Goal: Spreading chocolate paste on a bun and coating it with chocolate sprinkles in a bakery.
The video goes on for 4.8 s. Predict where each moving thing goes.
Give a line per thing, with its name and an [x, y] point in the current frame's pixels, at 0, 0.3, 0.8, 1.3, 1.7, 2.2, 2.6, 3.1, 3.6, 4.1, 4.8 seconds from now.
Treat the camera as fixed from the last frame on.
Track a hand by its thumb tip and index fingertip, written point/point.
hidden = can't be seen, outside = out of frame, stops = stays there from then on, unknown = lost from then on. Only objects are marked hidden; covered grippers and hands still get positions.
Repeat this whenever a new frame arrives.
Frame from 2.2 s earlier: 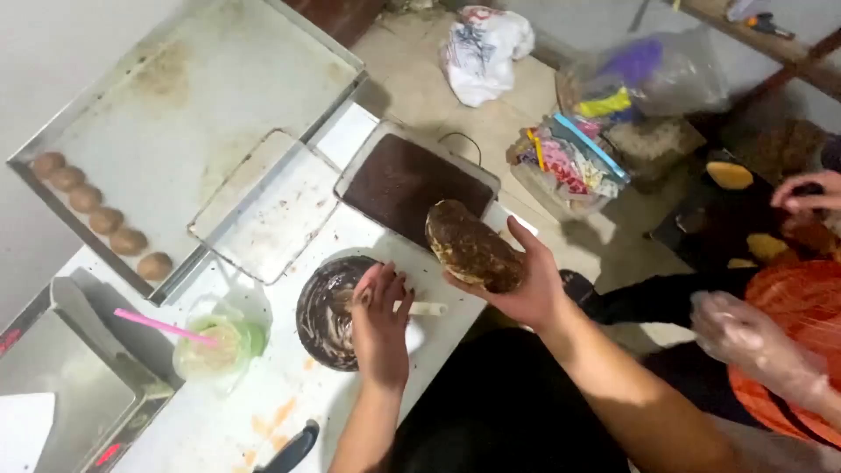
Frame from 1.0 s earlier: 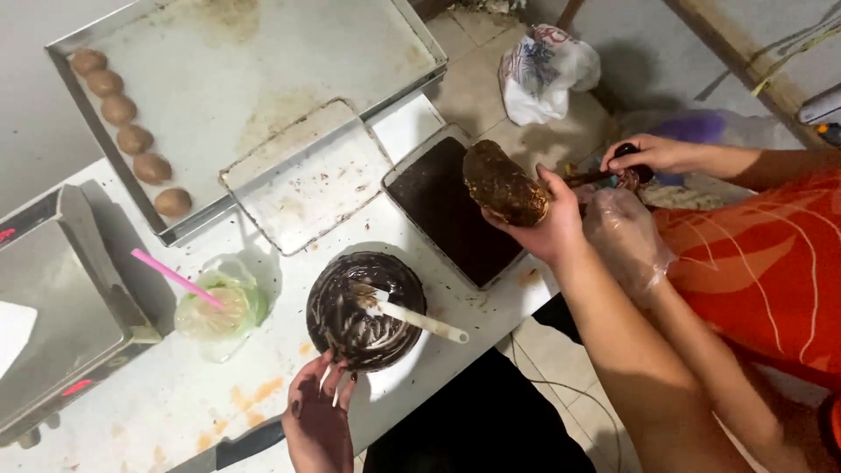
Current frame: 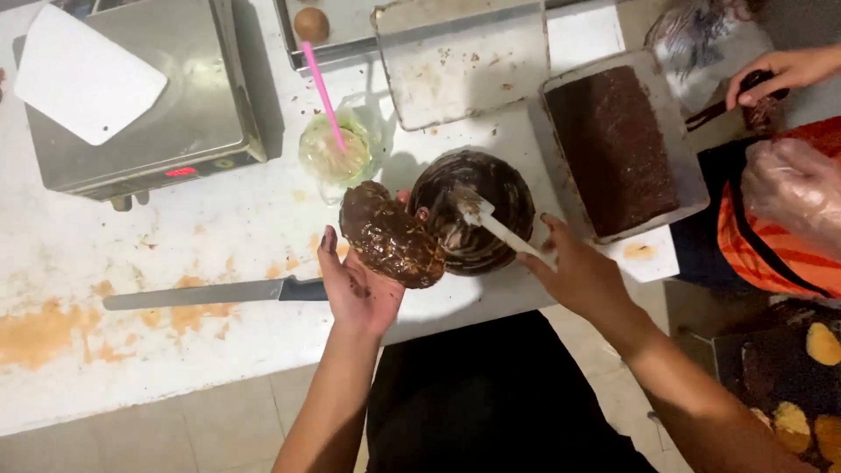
chocolate-coated oval bun: [392, 236] [391, 243] [393, 259] [396, 260] [419, 226] [435, 221] [436, 216] [445, 215] [441, 219] [444, 224] [410, 216]
white spatula: [502, 233] [538, 228] [527, 209] [485, 220] [498, 226] [527, 252] [523, 267] [521, 263] [537, 248] [561, 251] [571, 232]
left hand: [330, 224]/[382, 192] [332, 229]/[381, 200] [336, 249]/[383, 216] [339, 251]/[384, 220] [370, 221]/[407, 188] [379, 213]/[428, 179] [382, 223]/[411, 186] [383, 230]/[415, 190] [382, 224]/[415, 174] [381, 223]/[421, 182] [336, 198]/[400, 165]
right hand: [522, 258]/[545, 219] [554, 251]/[558, 243] [545, 222]/[543, 222] [507, 229]/[507, 225] [565, 273]/[544, 250] [571, 286]/[565, 266] [567, 313]/[561, 288] [562, 310]/[560, 285] [610, 334]/[592, 290] [708, 283]/[607, 275] [629, 273]/[615, 249]

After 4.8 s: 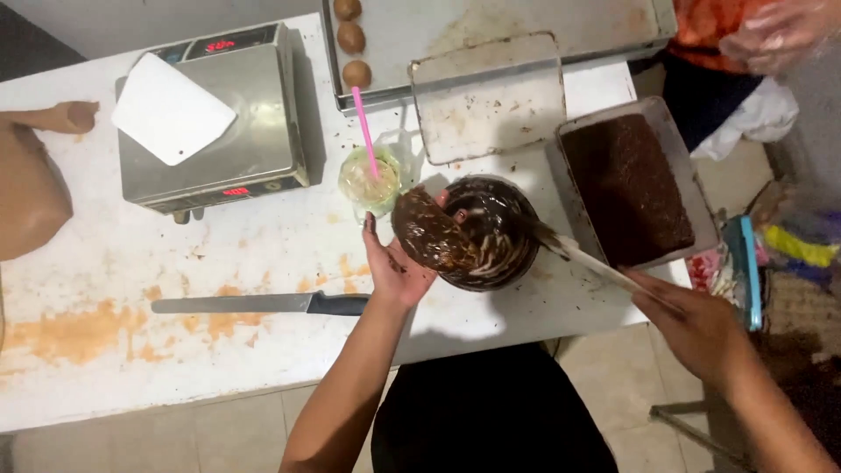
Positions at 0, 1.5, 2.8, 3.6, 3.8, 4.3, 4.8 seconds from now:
chocolate-coated oval bun: [432, 233] [413, 239] [433, 240] [459, 234] [463, 238] [416, 230] [398, 250]
white spatula: [586, 260] [540, 249] [563, 300] [546, 242] [520, 242] [562, 254] [489, 237]
left hand: [367, 213]/[425, 188] [349, 223]/[400, 194] [370, 224]/[423, 196] [400, 200]/[457, 195] [408, 192]/[463, 194] [360, 181]/[427, 181] [335, 215]/[394, 209]
right hand: [640, 295]/[627, 273] [586, 279]/[575, 260] [620, 332]/[596, 317] [594, 306]/[588, 280] [560, 302]/[559, 281] [593, 277]/[593, 267] [523, 248]/[517, 243]

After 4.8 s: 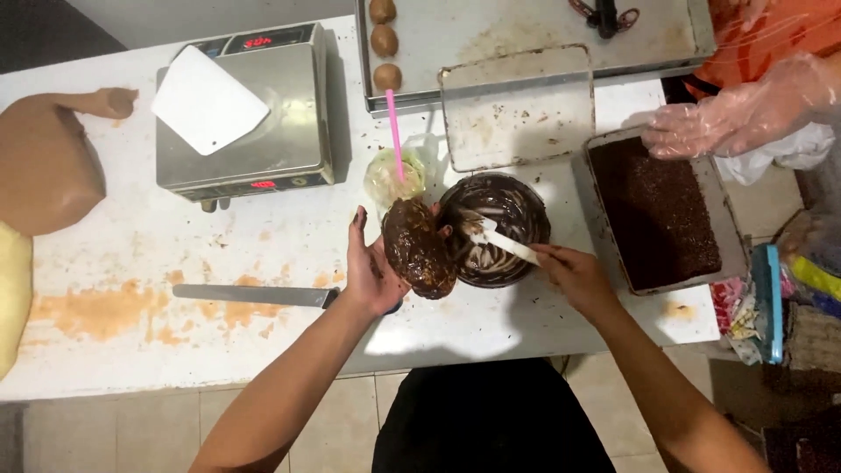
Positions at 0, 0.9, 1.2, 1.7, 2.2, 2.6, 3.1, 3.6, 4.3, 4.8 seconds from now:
chocolate-coated oval bun: [418, 248] [476, 235] [485, 237] [471, 238] [473, 227] [470, 232] [473, 231] [474, 228] [469, 226] [462, 230]
white spatula: [507, 243] [541, 289] [585, 286] [561, 310] [524, 243] [559, 287] [556, 284] [549, 257] [561, 280] [606, 294]
left hand: [361, 210]/[417, 209] [422, 194]/[470, 189] [430, 198]/[483, 194] [414, 200]/[465, 190] [420, 201]/[465, 186] [411, 217]/[443, 206] [407, 215]/[452, 192] [410, 220]/[448, 205] [404, 218]/[431, 189] [394, 219]/[425, 189]
right hand: [542, 256]/[535, 251] [619, 368]/[582, 337] [663, 339]/[645, 315] [615, 349]/[594, 329] [618, 312]/[561, 284] [644, 362]/[602, 334] [610, 314]/[593, 294] [613, 296]/[585, 281] [634, 325]/[606, 304] [699, 372]/[669, 330]

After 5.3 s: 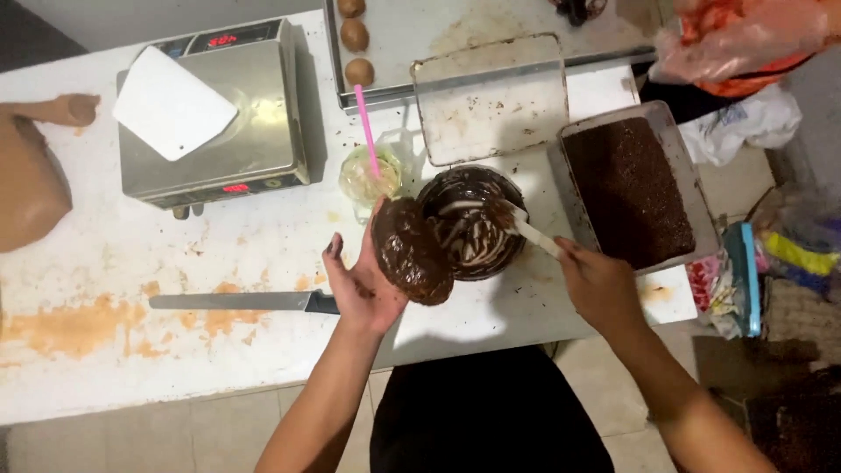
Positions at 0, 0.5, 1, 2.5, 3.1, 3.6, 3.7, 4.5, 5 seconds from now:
chocolate-coated oval bun: [413, 251] [393, 265] [407, 242] [433, 218] [418, 220] [404, 230] [435, 237] [619, 216] [786, 201]
white spatula: [534, 235] [471, 245] [559, 244] [511, 245] [582, 278] [542, 248] [487, 248] [485, 260] [485, 268]
left hand: [334, 232]/[382, 199] [319, 251]/[360, 216] [342, 236]/[378, 195] [370, 224]/[398, 190] [351, 223]/[380, 186] [328, 220]/[367, 181] [355, 217]/[395, 182] [518, 188]/[566, 154] [564, 190]/[531, 142]
right hand: [559, 253]/[557, 247] [498, 257]/[493, 254] [610, 271]/[589, 251] [576, 277]/[541, 271] [653, 320]/[636, 299] [591, 271]/[578, 257] [525, 257]/[516, 261] [593, 247]/[568, 220] [771, 213]/[712, 193]

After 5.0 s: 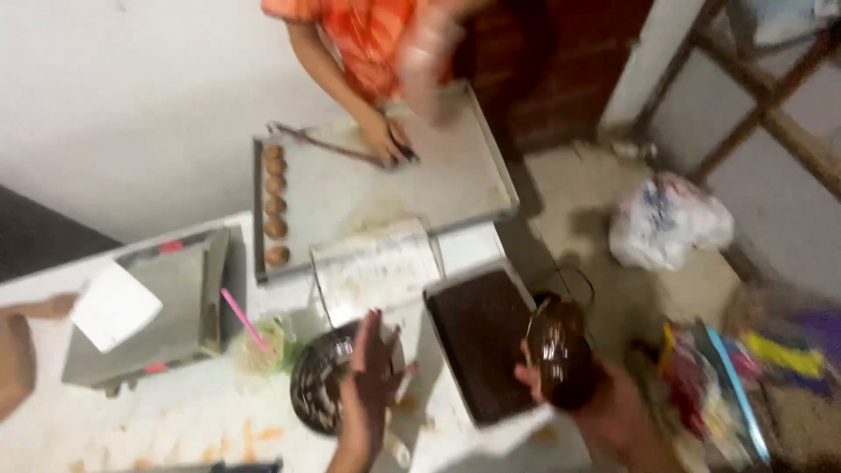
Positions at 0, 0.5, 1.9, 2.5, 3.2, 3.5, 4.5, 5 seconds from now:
chocolate-coated oval bun: [561, 352] [555, 311] [449, 335] [473, 338] stops
left hand: [347, 368]/[368, 313] [270, 425]/[284, 367] outside/[204, 436] outside/[218, 430] outside/[216, 431] [287, 454]/[301, 412] outside outside
right hand: [582, 356]/[540, 337] [592, 316]/[595, 280] [498, 351]/[498, 328] [544, 367]/[543, 355] [537, 374]/[541, 360] [547, 382]/[552, 353] [592, 439]/[584, 402] [601, 443]/[587, 420]

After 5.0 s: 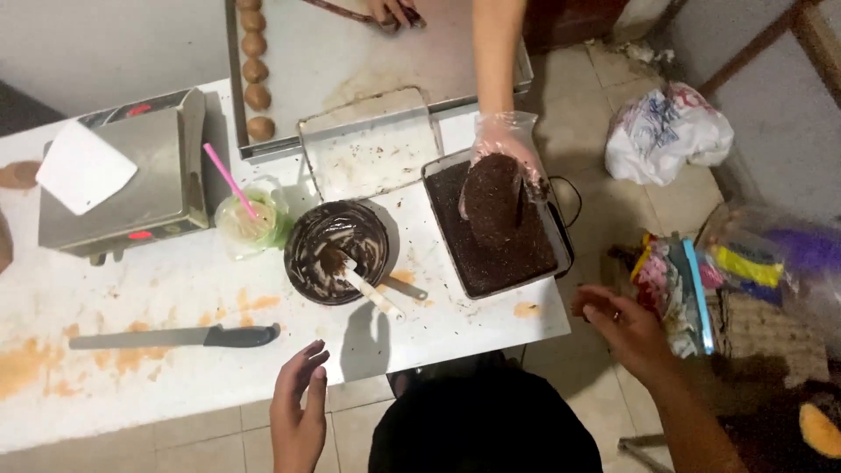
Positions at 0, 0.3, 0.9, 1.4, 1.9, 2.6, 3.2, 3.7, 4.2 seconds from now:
left hand: [318, 367]/[319, 345] [289, 364]/[291, 347] [304, 255]/[327, 246] [445, 152]/[465, 162] [427, 164]/[439, 157] [357, 208]/[371, 191] [346, 222]/[359, 203] [331, 236]/[356, 229] [399, 188]/[420, 187]
right hand: [587, 308]/[576, 291] [550, 292]/[544, 277] [546, 231]/[512, 207] [545, 221]/[523, 208] [558, 214]/[530, 209] [562, 232]/[543, 225] [550, 238]/[540, 227] [554, 261]/[566, 241] [552, 247]/[536, 248]

